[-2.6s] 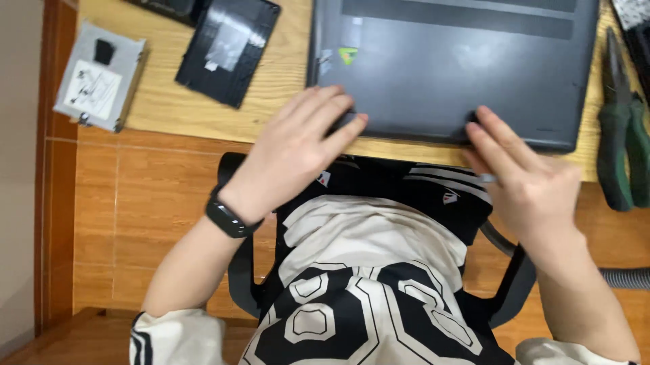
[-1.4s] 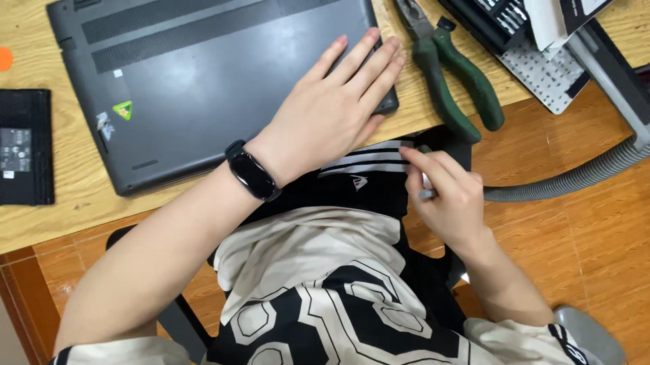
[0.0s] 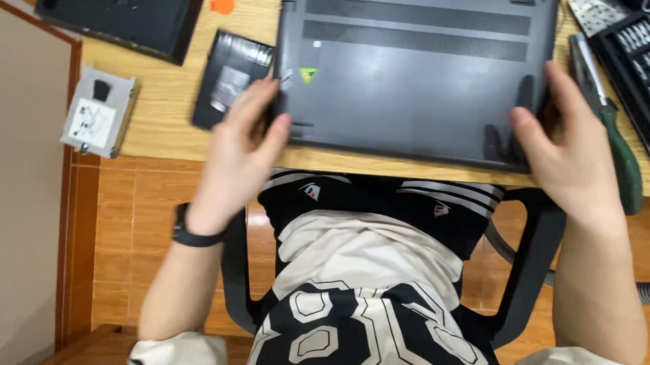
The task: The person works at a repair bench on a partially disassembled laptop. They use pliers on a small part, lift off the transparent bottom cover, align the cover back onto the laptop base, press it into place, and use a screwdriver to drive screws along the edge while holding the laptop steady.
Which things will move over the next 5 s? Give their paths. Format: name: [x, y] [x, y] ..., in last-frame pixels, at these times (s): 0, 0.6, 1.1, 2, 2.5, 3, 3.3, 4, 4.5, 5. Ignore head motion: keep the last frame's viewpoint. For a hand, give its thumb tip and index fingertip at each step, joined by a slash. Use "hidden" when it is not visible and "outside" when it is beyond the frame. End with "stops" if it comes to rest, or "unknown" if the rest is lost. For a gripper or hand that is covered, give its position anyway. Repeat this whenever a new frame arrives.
dark gray laptop: [414, 71] [409, 77] [408, 77] [378, 69] [378, 69] [378, 69] [378, 69] [378, 69] [391, 73] [380, 74]
left hand: [285, 119]/[272, 81] [277, 111]/[277, 78] [249, 98]/[258, 70] [239, 131]/[177, 84] [265, 145]/[178, 99] [265, 144]/[180, 98] [264, 138]/[181, 95] [281, 160]/[268, 141] [284, 152]/[272, 121] [284, 159]/[283, 123]
right hand: [508, 118]/[547, 69] [536, 111]/[559, 60] [560, 114]/[563, 66] unknown

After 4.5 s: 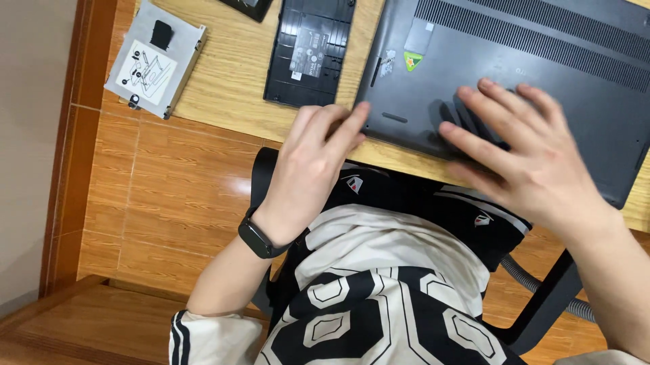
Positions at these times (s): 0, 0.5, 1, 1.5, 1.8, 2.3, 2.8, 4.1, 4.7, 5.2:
dark gray laptop: [513, 81] [515, 83] [532, 69] [574, 70] [605, 106] [605, 106] [605, 106] [598, 107] outside outside
left hand: [360, 139]/[361, 102] [356, 146]/[371, 107] [357, 130]/[365, 90] [401, 110]/[400, 53] outside [382, 110]/[394, 75] [474, 188]/[507, 152] [481, 198]/[553, 164] [542, 212]/[590, 195] [648, 220]/outside
right hand: [457, 157]/[449, 127] [448, 164]/[436, 140] [533, 169]/[561, 112] [627, 151]/outside outside outside [589, 223]/outside [547, 223]/[608, 194] [555, 240]/[603, 231] outside

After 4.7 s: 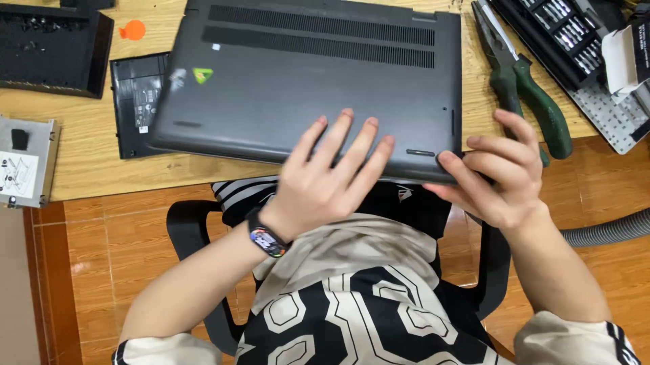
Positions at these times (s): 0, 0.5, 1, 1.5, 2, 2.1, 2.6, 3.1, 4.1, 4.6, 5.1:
dark gray laptop: [315, 86] [346, 62] [349, 61] [343, 78] [299, 86] [291, 92] [297, 98] [220, 117] [161, 131] [163, 149] [181, 206]
left hand: [373, 161]/[387, 132] [380, 131]/[405, 102] [374, 126]/[404, 108] [385, 143]/[398, 108] [350, 148]/[316, 114] [351, 151]/[318, 116] [215, 149]/[174, 125] [215, 161]/[195, 139] [198, 215]/[193, 170] [236, 161]/[188, 122] [251, 179]/[214, 115]
right hand: [424, 178]/[438, 153] [456, 173]/[492, 125] [459, 178]/[493, 132] [457, 179]/[496, 126] [406, 155]/[413, 114] [394, 149]/[392, 111] [448, 139]/[429, 110] [251, 170]/[222, 137] [200, 181]/[159, 154] [232, 200]/[200, 173] [400, 246]/[416, 199]

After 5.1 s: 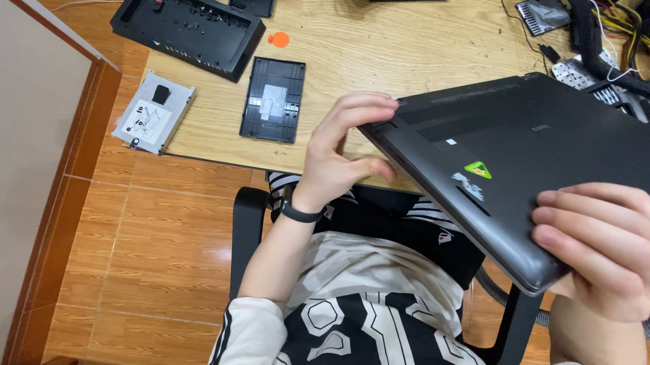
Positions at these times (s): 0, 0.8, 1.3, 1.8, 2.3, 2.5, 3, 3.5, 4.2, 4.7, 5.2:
dark gray laptop: [533, 157] [524, 176] [513, 170] [497, 167] [462, 170] [437, 176] [413, 228] [414, 250] [405, 255] [408, 259] [407, 268]
left hand: [397, 177]/[386, 119] [380, 180]/[377, 131] [405, 193]/[405, 163] [369, 179]/[343, 121] [355, 185]/[369, 173] [329, 201]/[341, 180] [292, 227]/[299, 202] [349, 253]/[345, 216] [395, 261]/[381, 237] [374, 260]/[362, 242] [442, 285]/[413, 265]
right hand: [513, 264]/[541, 227] [514, 285]/[539, 245] [498, 269]/[499, 229] [462, 258]/[469, 237] [409, 279]/[392, 248] [456, 274]/[461, 208] [550, 222]/[548, 198] [509, 261]/[516, 234] [464, 270]/[479, 251] [464, 279]/[469, 255] [495, 297]/[489, 262]

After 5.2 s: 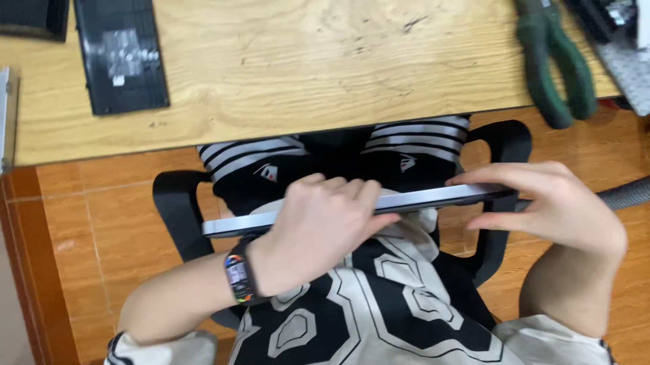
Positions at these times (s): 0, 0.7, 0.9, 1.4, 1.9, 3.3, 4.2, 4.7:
dark gray laptop: [361, 211] [358, 212] [378, 206] [441, 217] [411, 207] [421, 107] [332, 101] [361, 40]
left hand: [394, 226]/[359, 210] [409, 219]/[396, 192] [393, 221]/[385, 184] [393, 239]/[384, 195] [344, 228]/[328, 186] [215, 171]/[202, 108] [189, 69]/[200, 54] [233, 19]/outside
right hand: [465, 221]/[459, 181] [460, 222]/[447, 187] [472, 243]/[463, 202] [454, 256]/[435, 196] [474, 221]/[457, 174] [504, 123]/[512, 65] [493, 76]/[473, 63] [479, 44]/[499, 31]

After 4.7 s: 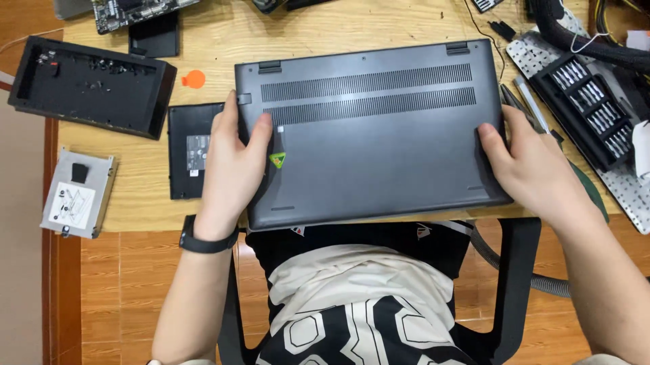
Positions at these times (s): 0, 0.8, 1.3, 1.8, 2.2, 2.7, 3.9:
silver precision screwdriver: [531, 103] [531, 103] [520, 92] [567, 100] [648, 102] outside outside
tiny screw: hidden hidden hidden hidden hidden [516, 120] [521, 99]
left hand: [266, 117]/[231, 90] [277, 141]/[243, 98] [297, 131]/[274, 83] [422, 30]/[434, 24] [425, 47]/[426, 42] [500, 130]/[503, 108] [509, 107]/[516, 82]
right hand: [482, 127]/[502, 110] [462, 158]/[501, 111] [525, 104]/[530, 105] [556, 105]/[563, 100] [643, 109]/[636, 110] [603, 116]/[621, 102] [584, 112]/[634, 97]

